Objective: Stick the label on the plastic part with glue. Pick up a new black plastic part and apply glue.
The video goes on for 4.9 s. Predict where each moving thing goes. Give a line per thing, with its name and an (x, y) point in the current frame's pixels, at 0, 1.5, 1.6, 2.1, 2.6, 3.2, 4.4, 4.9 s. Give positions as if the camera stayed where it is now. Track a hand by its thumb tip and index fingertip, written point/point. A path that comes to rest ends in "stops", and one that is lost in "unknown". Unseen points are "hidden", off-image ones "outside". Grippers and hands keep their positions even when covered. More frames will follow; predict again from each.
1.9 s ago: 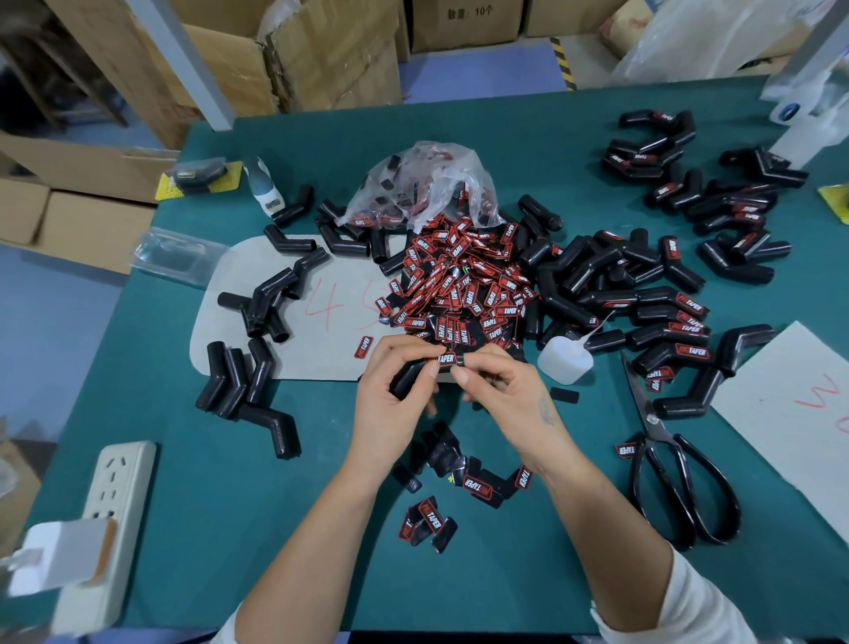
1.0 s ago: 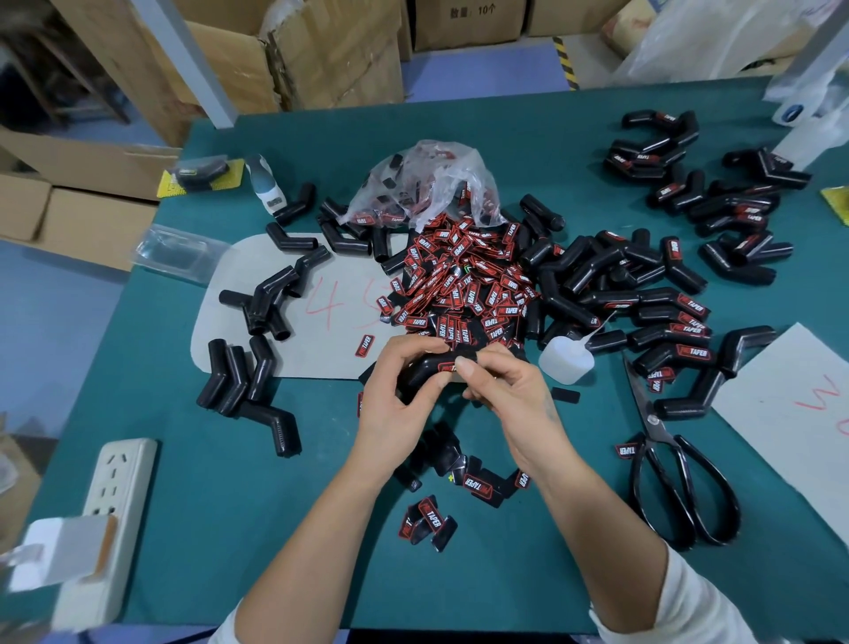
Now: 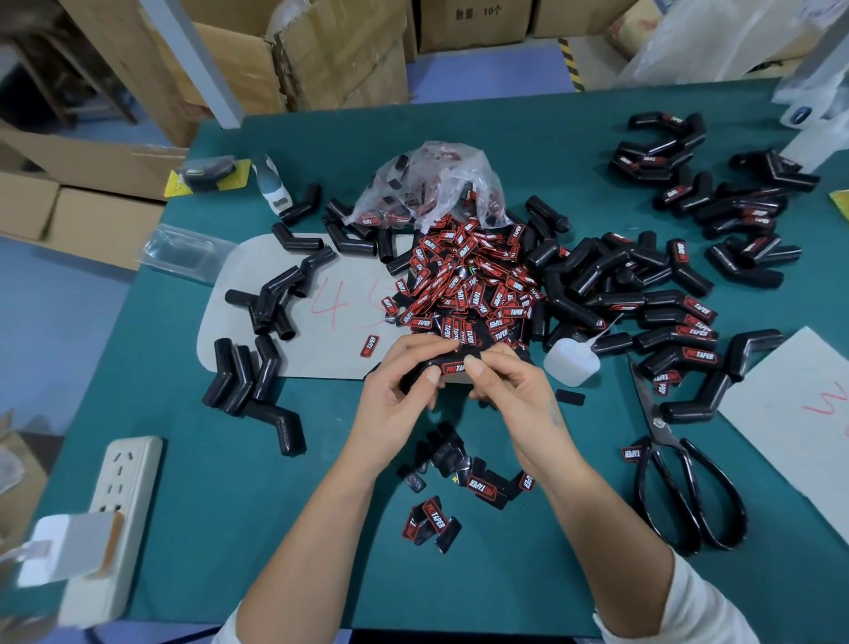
black angled plastic part with red label: (439, 364) (439, 368) (438, 368) (439, 363) (474, 319) (460, 339) (598, 286) (598, 286)
black angled plastic part: (272, 289) (272, 289) (272, 289) (272, 289) (272, 289) (272, 289) (278, 299) (439, 352)
white glue bottle with thin nozzle: (572, 361) (572, 361) (572, 361) (572, 361) (572, 361) (572, 361) (572, 361) (545, 329)
left hand: (435, 364)/(452, 339) (447, 370)/(452, 360) (446, 369)/(451, 358) (440, 368)/(446, 342) (475, 332)/(478, 297) (462, 346)/(469, 320) (268, 312)/(273, 274) (445, 358)/(451, 328)
right hand: (466, 359)/(454, 366) (460, 367)/(439, 372) (457, 366)/(437, 369) (465, 359)/(453, 362) (480, 350)/(492, 327) (500, 342)/(479, 346) (593, 378)/(641, 357) (539, 337)/(547, 313)

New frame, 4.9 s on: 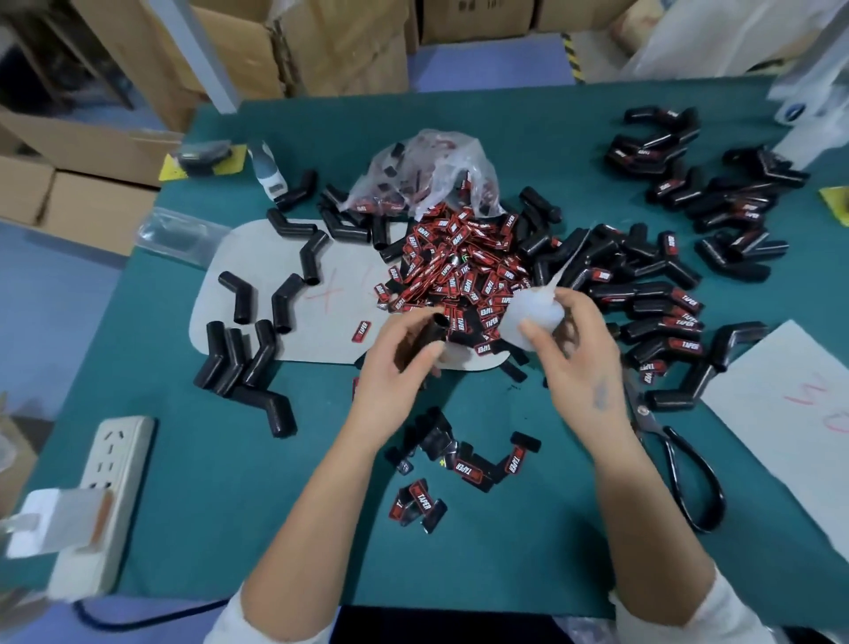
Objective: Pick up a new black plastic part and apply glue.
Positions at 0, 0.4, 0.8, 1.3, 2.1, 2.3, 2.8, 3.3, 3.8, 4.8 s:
black angled plastic part: (427, 335) (429, 333) (420, 332) (411, 324) (410, 318) (410, 317) (410, 317) (404, 321) (410, 318) (412, 318)
white glue bottle with thin nozzle: (533, 315) (533, 329) (549, 319) (558, 322) (548, 330) (547, 331) (544, 336) stops
left hand: (434, 343)/(441, 313) (424, 344)/(432, 307) (432, 342)/(417, 295) (414, 333)/(413, 295) (420, 334)/(410, 299) (417, 333)/(408, 303) (414, 333)/(409, 303) (403, 335)/(407, 308) (403, 331)/(409, 307) (406, 337)/(413, 311)
right hand: (527, 323)/(536, 300) (529, 323)/(534, 292) (541, 326)/(555, 310) (552, 322)/(560, 306) (534, 339)/(546, 315) (533, 339)/(543, 317) (532, 339)/(544, 318) (528, 346)/(540, 322) (531, 342)/(544, 321) (537, 339)/(549, 318)

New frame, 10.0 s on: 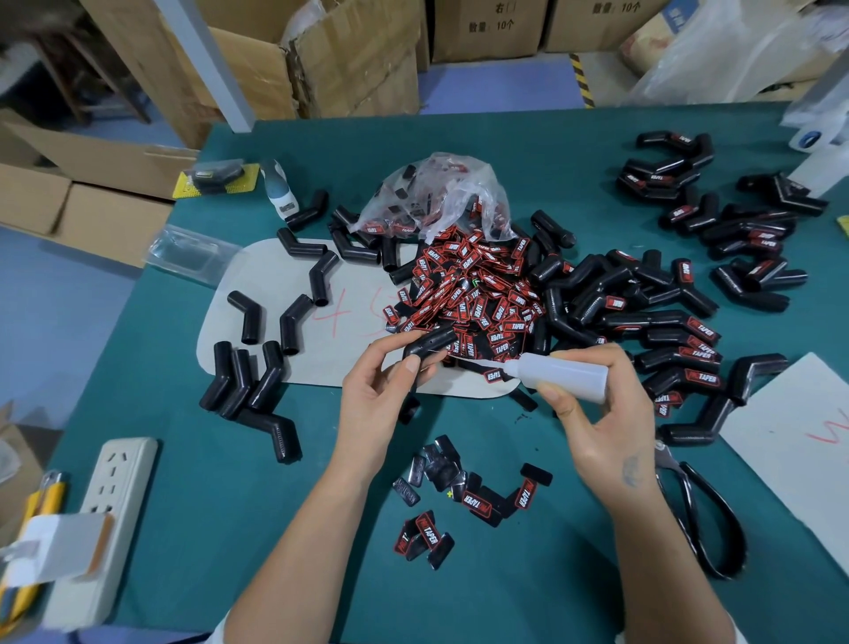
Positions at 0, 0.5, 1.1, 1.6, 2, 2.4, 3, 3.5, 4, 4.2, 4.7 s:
white glue bottle with thin nozzle: (561, 376) (563, 374) (559, 375) (564, 374) (565, 374) (569, 372) (570, 372) (576, 369) stops
right hand: (547, 379)/(558, 358) (550, 380)/(560, 359) (546, 380)/(557, 358) (550, 378)/(564, 356) (552, 377)/(565, 356) (556, 375)/(570, 354) (557, 375)/(570, 356) (563, 370)/(579, 353) (562, 373)/(576, 355) (563, 372)/(579, 354) (568, 369)/(583, 351)

